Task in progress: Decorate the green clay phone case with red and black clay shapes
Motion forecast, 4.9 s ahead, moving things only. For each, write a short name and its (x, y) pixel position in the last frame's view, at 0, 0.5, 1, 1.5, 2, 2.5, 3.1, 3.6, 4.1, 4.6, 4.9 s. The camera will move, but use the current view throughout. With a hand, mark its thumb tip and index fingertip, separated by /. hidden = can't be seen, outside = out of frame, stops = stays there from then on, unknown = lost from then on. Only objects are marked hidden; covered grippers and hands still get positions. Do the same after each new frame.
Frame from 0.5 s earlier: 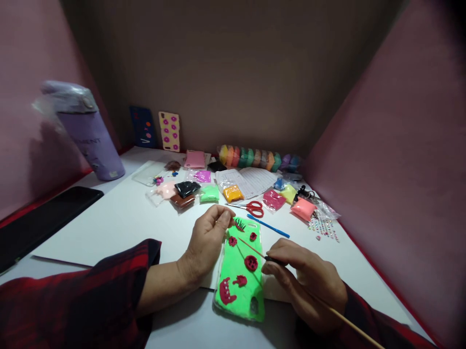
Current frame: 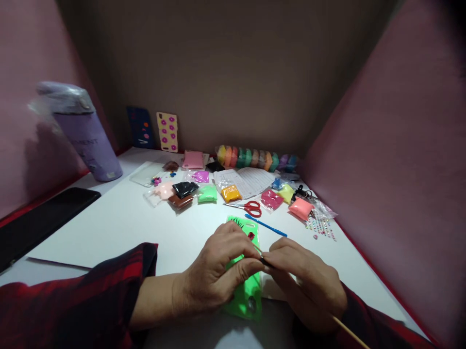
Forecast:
long wooden skewer: (302, 289) (303, 293) (300, 288) (304, 294) (308, 295) (310, 297) (307, 298) (305, 296) (297, 299) (301, 295) (300, 293)
green clay phone case: (244, 279) (244, 279) (244, 279) (241, 272) (242, 273) (251, 286) stops
small black clay piece: (264, 260) (267, 260) (271, 260) (275, 265) (288, 278) (291, 279) (271, 269) (265, 265) (263, 262) (274, 262) (263, 260)
left hand: (262, 260)/(265, 270) (258, 265)/(259, 283) (243, 236)/(245, 251) (245, 234)/(241, 240) (239, 224)/(243, 237) (241, 221)/(239, 237) (261, 256)/(264, 268) (261, 259)/(265, 269) (260, 259)/(258, 271) stops
right hand: (269, 266)/(259, 261) (271, 273)/(257, 264) (272, 268)/(268, 264) (275, 271)/(272, 265) (286, 275)/(276, 275) (289, 278)/(283, 274) (275, 273)/(267, 272) (275, 271)/(260, 266) (271, 275)/(259, 262) (278, 268)/(271, 265) (272, 270)/(261, 259)

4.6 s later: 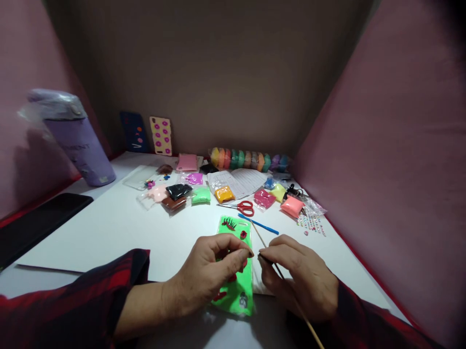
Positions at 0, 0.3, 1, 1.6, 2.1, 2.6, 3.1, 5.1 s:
long wooden skewer: (285, 285) (284, 284) (285, 286) (294, 286) (289, 287) (289, 288) (288, 287) (302, 309)
small black clay piece: (261, 256) (251, 255) (260, 259) (282, 266) (294, 287) (292, 287) (289, 286) (300, 287)
left hand: (252, 252)/(249, 264) (251, 252)/(250, 265) (250, 254)/(246, 262) (246, 248)/(237, 255) (235, 225)/(228, 233) (233, 219)/(232, 231) (235, 221)/(237, 233) (224, 214)/(229, 224)
right hand: (265, 262)/(257, 259) (260, 265)/(249, 254) (267, 265)/(258, 266) (276, 265)/(272, 262) (286, 281)/(285, 280) (283, 279)/(270, 285) (281, 274)/(263, 281) (296, 291)/(286, 281)

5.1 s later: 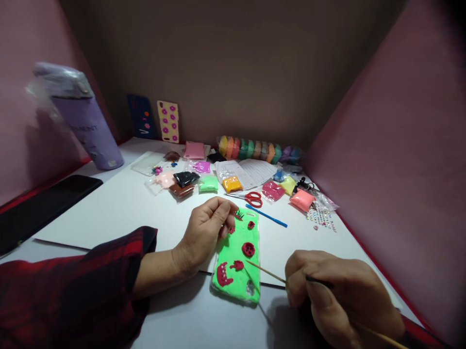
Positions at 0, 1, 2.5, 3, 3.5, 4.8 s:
small black clay piece: (317, 280) (316, 273) (313, 277) (311, 276) (309, 276) (312, 279)
right hand: (312, 284)/(303, 274) (303, 278)/(311, 268) (306, 278)/(301, 270) unknown

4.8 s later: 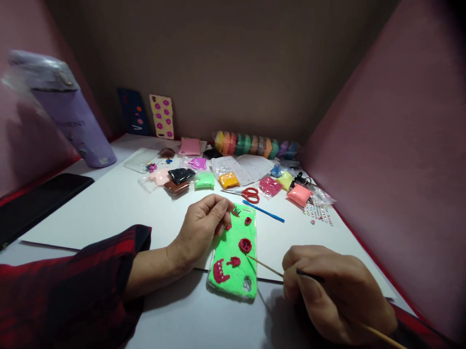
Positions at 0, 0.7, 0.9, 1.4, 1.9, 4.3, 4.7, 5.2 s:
long wooden skewer: (319, 298) (320, 298) (320, 298) (321, 297) hidden (340, 302) (370, 294) (361, 285)
green clay phone case: (234, 252) (234, 252) (234, 252) (234, 252) (234, 252) (234, 252) (234, 245) (233, 237)
small black clay piece: (308, 274) (305, 271) (305, 270) (307, 271) hidden (321, 271) (330, 254) (280, 240)
left hand: (231, 200)/(233, 211) (231, 201)/(234, 212) (232, 200)/(234, 211) (232, 201)/(234, 211) (233, 201)/(234, 211) outside unknown

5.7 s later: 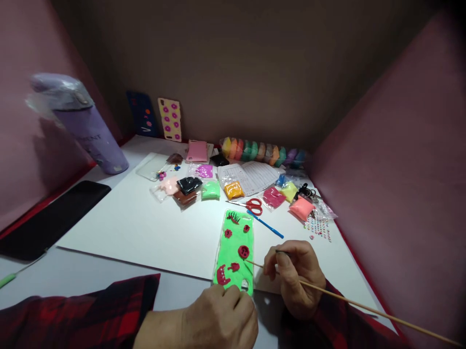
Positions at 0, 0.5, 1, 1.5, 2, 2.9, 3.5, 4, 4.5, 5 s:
left hand: (250, 311)/(249, 317) (246, 312)/(242, 327) (248, 314)/(246, 322) (248, 313)/(244, 324) stops

